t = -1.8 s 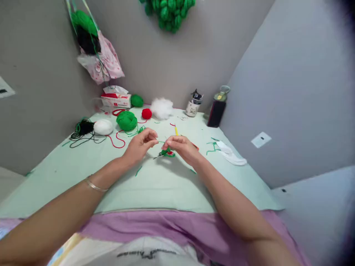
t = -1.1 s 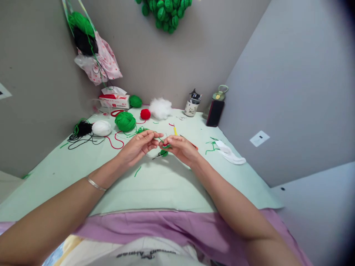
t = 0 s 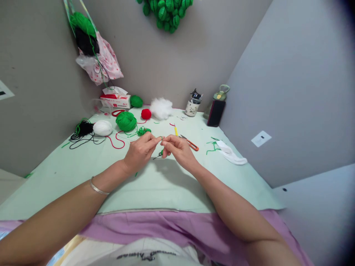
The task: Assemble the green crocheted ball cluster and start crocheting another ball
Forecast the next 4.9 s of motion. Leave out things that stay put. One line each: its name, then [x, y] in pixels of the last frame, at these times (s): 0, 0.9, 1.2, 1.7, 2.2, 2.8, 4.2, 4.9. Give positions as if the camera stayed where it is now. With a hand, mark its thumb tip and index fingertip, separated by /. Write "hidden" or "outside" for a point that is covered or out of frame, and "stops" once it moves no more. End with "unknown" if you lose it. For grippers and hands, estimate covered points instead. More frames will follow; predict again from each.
left hand: [156, 142]/[164, 140] [157, 143]/[166, 140] [156, 143]/[166, 140] [156, 143]/[166, 139] [156, 143]/[165, 139] [158, 147]/[165, 142] [155, 153]/[165, 145] [157, 150]/[163, 148]

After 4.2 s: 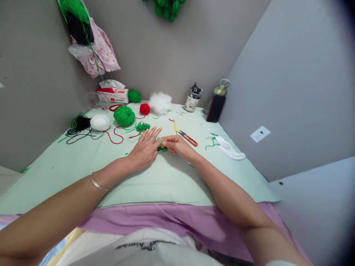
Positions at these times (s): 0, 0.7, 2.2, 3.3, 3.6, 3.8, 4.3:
green crocheted ball cluster with red and white pieces: [163, 149] [163, 149] [163, 149] [169, 144] [167, 144] [169, 142] [166, 141]
left hand: [154, 148]/[164, 140] [157, 145]/[163, 143] [157, 138]/[152, 139] [167, 143]/[167, 145] [162, 138]/[161, 138] [165, 147]/[164, 144] [162, 141]/[161, 138]
right hand: [163, 143]/[166, 146] [163, 139]/[165, 144] [164, 138]/[163, 141] [169, 129]/[170, 133] [174, 124]/[175, 129] [179, 120]/[179, 125] [178, 122]/[178, 126]

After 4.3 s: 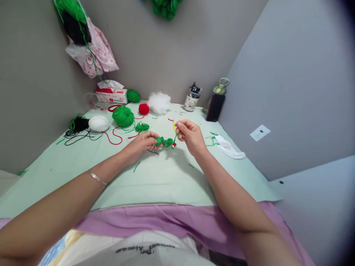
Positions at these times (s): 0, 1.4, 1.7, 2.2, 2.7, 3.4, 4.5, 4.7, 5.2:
green crocheted ball cluster with red and white pieces: [164, 142] [158, 145] stops
right hand: [176, 122]/[176, 126] [169, 130]/[170, 134] [167, 132]/[168, 133] [164, 135]/[167, 136] [164, 135]/[166, 137] [165, 136]/[165, 140] [166, 136]/[167, 139] [166, 136]/[166, 140] [163, 137]/[162, 140]

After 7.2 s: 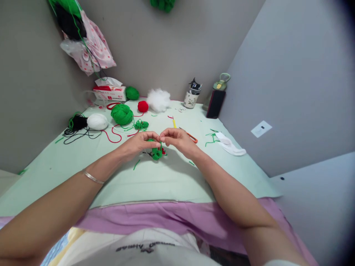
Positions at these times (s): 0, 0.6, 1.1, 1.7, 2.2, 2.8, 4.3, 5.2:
green crocheted ball cluster with red and white pieces: [156, 151] [157, 156] [156, 149] [152, 144] [148, 145] [156, 143] [153, 145] [156, 146]
left hand: [163, 145]/[161, 143] [166, 146]/[163, 151] [162, 150]/[161, 142] [160, 136]/[159, 136] [155, 135]/[157, 131] [158, 132]/[156, 133] [154, 127]/[151, 130] [157, 131]/[156, 131]
right hand: [161, 140]/[161, 140] [166, 130]/[168, 133] [171, 124]/[172, 126] [171, 122]/[174, 124] [170, 126]/[171, 122] [171, 125]/[173, 122] [163, 135]/[160, 134] [162, 134]/[161, 136]

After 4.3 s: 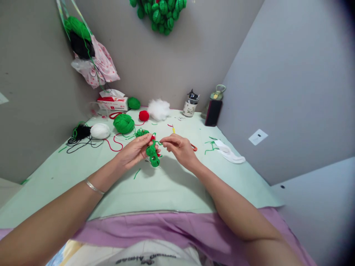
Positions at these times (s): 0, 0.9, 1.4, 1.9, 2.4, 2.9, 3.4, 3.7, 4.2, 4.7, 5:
green crocheted ball cluster with red and white pieces: [153, 154] [157, 155] [156, 159] [152, 163] [155, 162] [154, 162] [155, 164] [158, 168] [153, 160] stops
left hand: [154, 136]/[152, 139] [158, 141]/[157, 140] [162, 145]/[157, 150] [164, 147]/[161, 148] [166, 149]/[162, 152] [163, 149]/[161, 151] [162, 150]/[161, 151] [168, 155]/[164, 157] [162, 143]/[162, 148] stops
right hand: [163, 143]/[160, 143] [162, 143]/[161, 145] [163, 144]/[160, 144] [162, 142]/[162, 146] [161, 145]/[163, 147] [162, 143]/[164, 145] [161, 144]/[163, 145] [166, 137]/[170, 139] [167, 139]/[169, 140] [167, 145]/[167, 148] [162, 145]/[158, 141]

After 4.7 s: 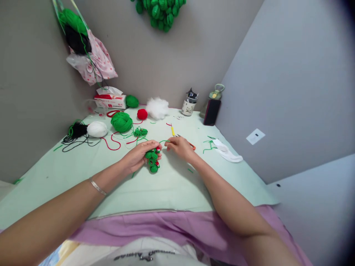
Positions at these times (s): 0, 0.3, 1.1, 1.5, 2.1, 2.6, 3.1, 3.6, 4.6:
green crocheted ball cluster with red and white pieces: [153, 160] [152, 160] [154, 160] [155, 157] [158, 155] [157, 155] [155, 159] [155, 159] [159, 156]
left hand: [161, 144]/[160, 149] [160, 143]/[159, 148] [164, 148]/[161, 151] [161, 148]/[161, 150] [159, 146]/[153, 146] [157, 148]/[157, 149] [157, 148]/[160, 150] [159, 146]/[158, 149] [161, 145]/[157, 149]
right hand: [165, 144]/[166, 147] [161, 144]/[157, 140] [169, 139]/[166, 143] [166, 136]/[169, 139] [159, 146]/[158, 149] [162, 147]/[159, 149] [159, 148]/[160, 148] [157, 147]/[161, 146] [160, 144]/[159, 147]

